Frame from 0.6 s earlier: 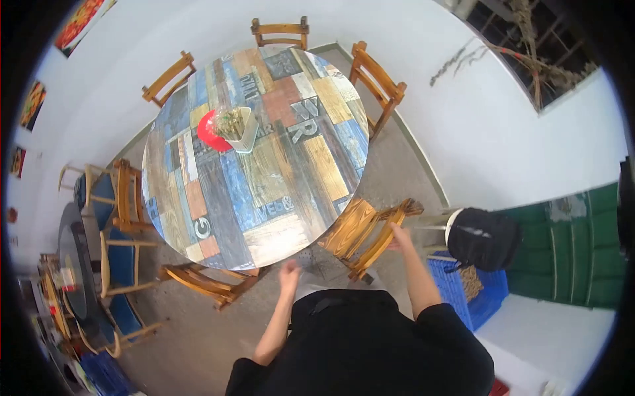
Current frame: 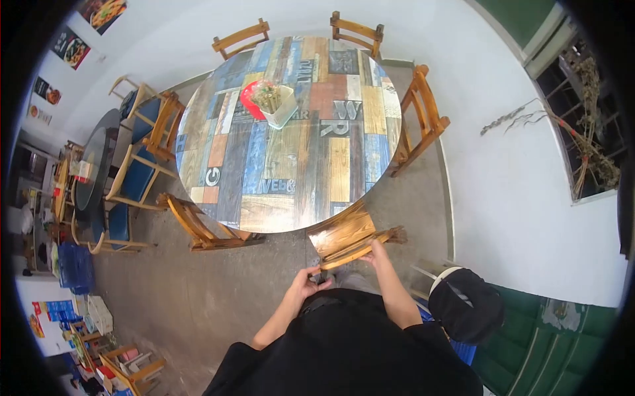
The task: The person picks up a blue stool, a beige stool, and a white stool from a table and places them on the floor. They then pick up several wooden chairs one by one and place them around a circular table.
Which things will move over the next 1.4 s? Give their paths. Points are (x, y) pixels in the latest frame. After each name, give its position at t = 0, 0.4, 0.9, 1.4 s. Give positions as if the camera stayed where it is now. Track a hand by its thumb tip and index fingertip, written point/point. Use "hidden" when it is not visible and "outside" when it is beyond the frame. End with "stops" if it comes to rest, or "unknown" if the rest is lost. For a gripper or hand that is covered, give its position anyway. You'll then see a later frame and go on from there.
left hand: (320, 268)/(323, 268) (310, 262)/(312, 261) (313, 256)/(319, 256) (290, 262)/(293, 263)

